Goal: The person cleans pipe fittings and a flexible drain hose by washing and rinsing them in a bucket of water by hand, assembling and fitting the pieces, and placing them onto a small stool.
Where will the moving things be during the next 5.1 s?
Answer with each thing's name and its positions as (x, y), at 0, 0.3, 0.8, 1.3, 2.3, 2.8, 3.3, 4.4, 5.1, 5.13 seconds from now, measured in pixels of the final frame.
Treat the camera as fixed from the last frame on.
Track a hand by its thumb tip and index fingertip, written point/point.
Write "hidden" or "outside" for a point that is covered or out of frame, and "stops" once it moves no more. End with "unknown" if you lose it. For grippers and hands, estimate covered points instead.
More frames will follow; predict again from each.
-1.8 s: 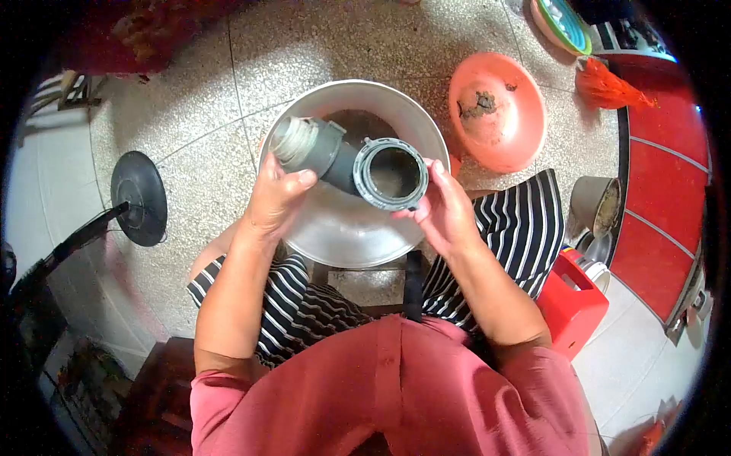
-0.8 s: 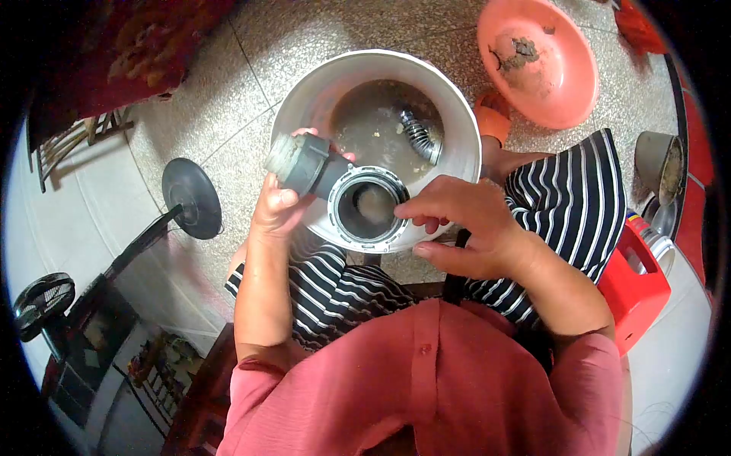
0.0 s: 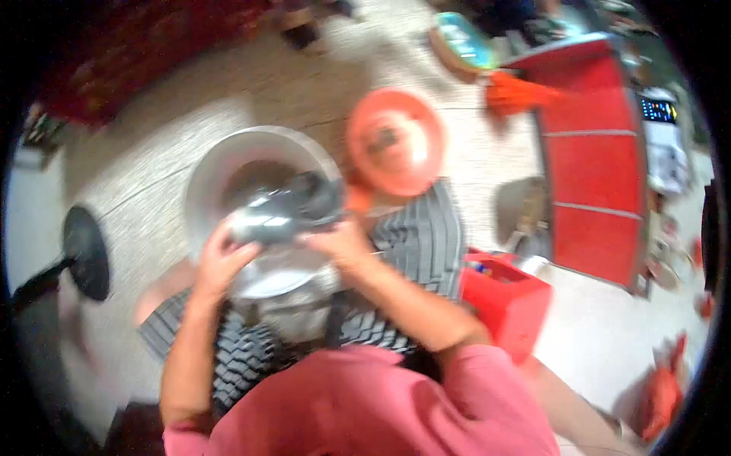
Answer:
gray plastic drain trap fitting: (288, 213) (268, 218) (254, 212) (249, 209) (261, 195) (258, 217) (258, 228) (253, 206) (249, 228) (249, 213)
left hand: (257, 247)/(250, 215) (253, 273)/(259, 254) (229, 292)/(224, 253) (193, 299)/(188, 249) (196, 268)/(186, 236) (176, 258)/(165, 225) (186, 283)/(181, 240) (197, 238)/(187, 210) (173, 248)/(173, 233) (174, 248)/(173, 233)
right hand: (299, 240)/(312, 199) (279, 232)/(281, 189) (247, 208)/(266, 189) (251, 211)/(263, 190) (260, 205)/(271, 183) (255, 211)/(270, 197) (265, 205)/(264, 209) (262, 226)/(265, 187) stops

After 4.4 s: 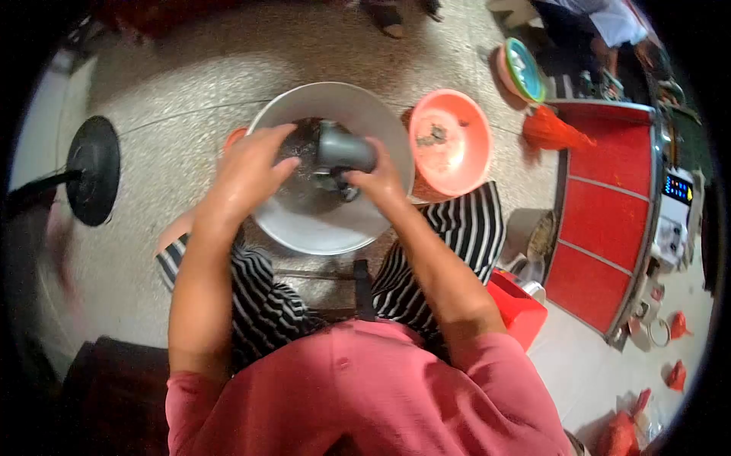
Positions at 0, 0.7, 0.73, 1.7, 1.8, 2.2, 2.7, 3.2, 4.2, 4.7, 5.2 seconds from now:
gray plastic drain trap fitting: (343, 154) (330, 175) (335, 159) (387, 181) (375, 201) (364, 201) (360, 201) (352, 173) (344, 107) (356, 91) (357, 108)
left hand: (292, 161)/(289, 126) (260, 161)/(257, 146) (260, 162)/(258, 147) (342, 244)/(340, 185) (348, 262)/(345, 196) (331, 238)/(330, 192) (322, 220)/(318, 216) (304, 190)/(306, 183) (322, 161)/(315, 153) (331, 134)/(325, 121) (329, 123)/(330, 101)
right hand: (346, 176)/(360, 140) (347, 175)/(365, 144) (344, 172)/(362, 141) (405, 185)/(371, 172) (394, 192)/(362, 184) (384, 193)/(348, 188) (379, 195)/(361, 190) (367, 168)/(358, 155) (361, 95)/(345, 94) (374, 84)/(356, 88) (374, 104)/(359, 88)

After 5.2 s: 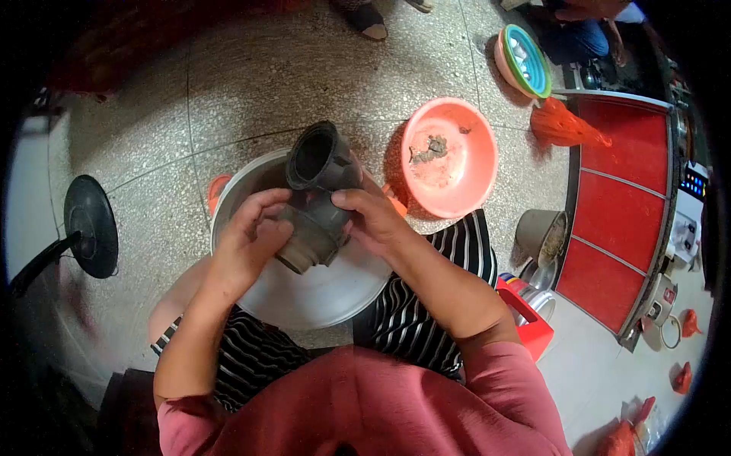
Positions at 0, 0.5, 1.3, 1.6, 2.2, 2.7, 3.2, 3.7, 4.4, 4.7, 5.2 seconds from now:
gray plastic drain trap fitting: (318, 199) (298, 253) (319, 219) (292, 222) (278, 192) (348, 225) (476, 316) (361, 339) (296, 311) (282, 301) (270, 282)
left hand: (286, 231)/(284, 195) (281, 256)/(258, 194) (275, 256)/(285, 223) (280, 301)/(270, 237) (243, 237)/(244, 188) (238, 245)/(237, 211) (289, 323)/(283, 297) (315, 377)/(313, 352) (276, 319)/(282, 303) (273, 319)/(269, 300) (269, 314)/(267, 300)
right hand: (335, 200)/(322, 159) (303, 230)/(276, 209) (344, 200)/(323, 167) (304, 207)/(302, 173) (296, 196)/(296, 149) (368, 218)/(330, 206) (503, 332)/(482, 296) (386, 348)/(381, 303) (302, 336)/(312, 290) (296, 325)/(306, 280) (304, 291)/(314, 291)

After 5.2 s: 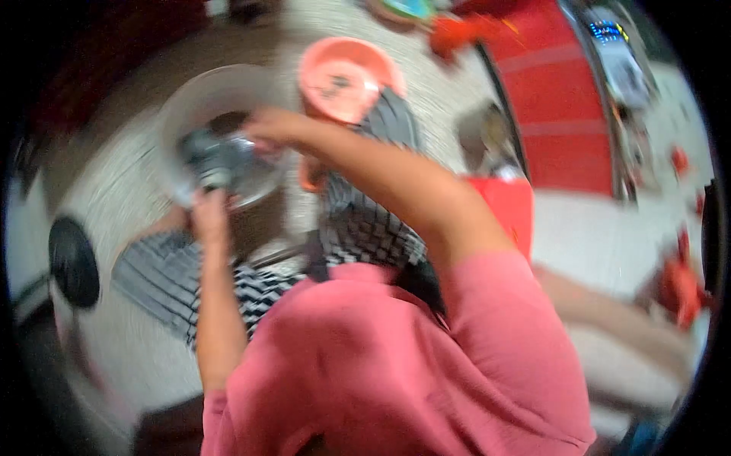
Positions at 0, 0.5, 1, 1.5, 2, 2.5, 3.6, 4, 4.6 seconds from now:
gray plastic drain trap fitting: (211, 160) (159, 198) (193, 184) (209, 133) (192, 152) (210, 181) (179, 178) (180, 161) (184, 138)
left hand: (216, 193)/(214, 188) (174, 213)/(170, 205) (190, 213)/(175, 194) (135, 192)/(127, 172) (60, 179)/(68, 168) (61, 181)/(70, 171) (99, 178)/(100, 172) (127, 187)/(125, 179) (145, 188)/(145, 181)
right hand: (236, 140)/(247, 146) (136, 76)/(142, 62) (184, 179)/(190, 174) (196, 134)/(206, 119) (190, 159)/(190, 136) (197, 179)/(209, 167) (175, 169)/(172, 142) (189, 160)/(195, 127) (181, 139)/(199, 112)

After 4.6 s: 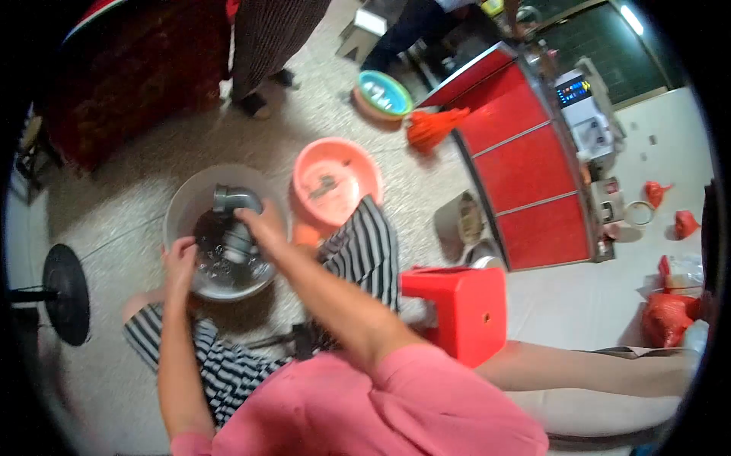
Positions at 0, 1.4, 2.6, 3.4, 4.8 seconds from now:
gray plastic drain trap fitting: (239, 217) (252, 198) (494, 312) stops
corrugated flexible drain hose: (260, 245) (260, 245) (260, 245) (266, 276) (256, 268)
left hand: (193, 243)/(193, 236) (210, 252)/(212, 240) (205, 241)/(204, 231) (143, 201)/(149, 196) (150, 196)/(156, 197)
right hand: (239, 218)/(256, 200) (264, 185)/(265, 184) (522, 295)/(522, 294) (252, 273)/(264, 259) (245, 262)/(250, 248)

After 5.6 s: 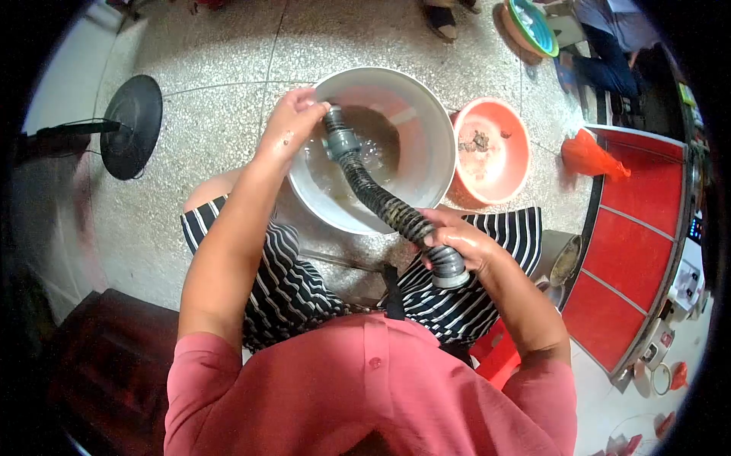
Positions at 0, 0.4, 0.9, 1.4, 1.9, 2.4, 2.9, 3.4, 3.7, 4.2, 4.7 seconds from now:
corrugated flexible drain hose: (383, 203) (404, 214) (392, 206) (408, 172) (405, 227) (383, 177) (407, 161) (387, 165) (382, 185) (395, 158) (395, 158)
left hand: (330, 105)/(314, 94) (357, 113)/(340, 123) (379, 154)/(379, 164) (378, 149)/(398, 165) (360, 121)/(366, 133) (388, 134)/(365, 78) (369, 159)/(359, 71) (361, 130)/(362, 82) (361, 137)/(363, 99) (359, 139)/(373, 100) (355, 141)/(376, 105)
right hand: (431, 241)/(407, 220) (458, 276)/(433, 228) (429, 250)/(410, 207) (423, 191)/(405, 182) (466, 283)/(429, 248) (416, 228)/(422, 194) (435, 222)/(439, 181) (403, 208)/(407, 171) (432, 152)/(431, 134) (399, 161)/(389, 141) (404, 166)/(384, 141)

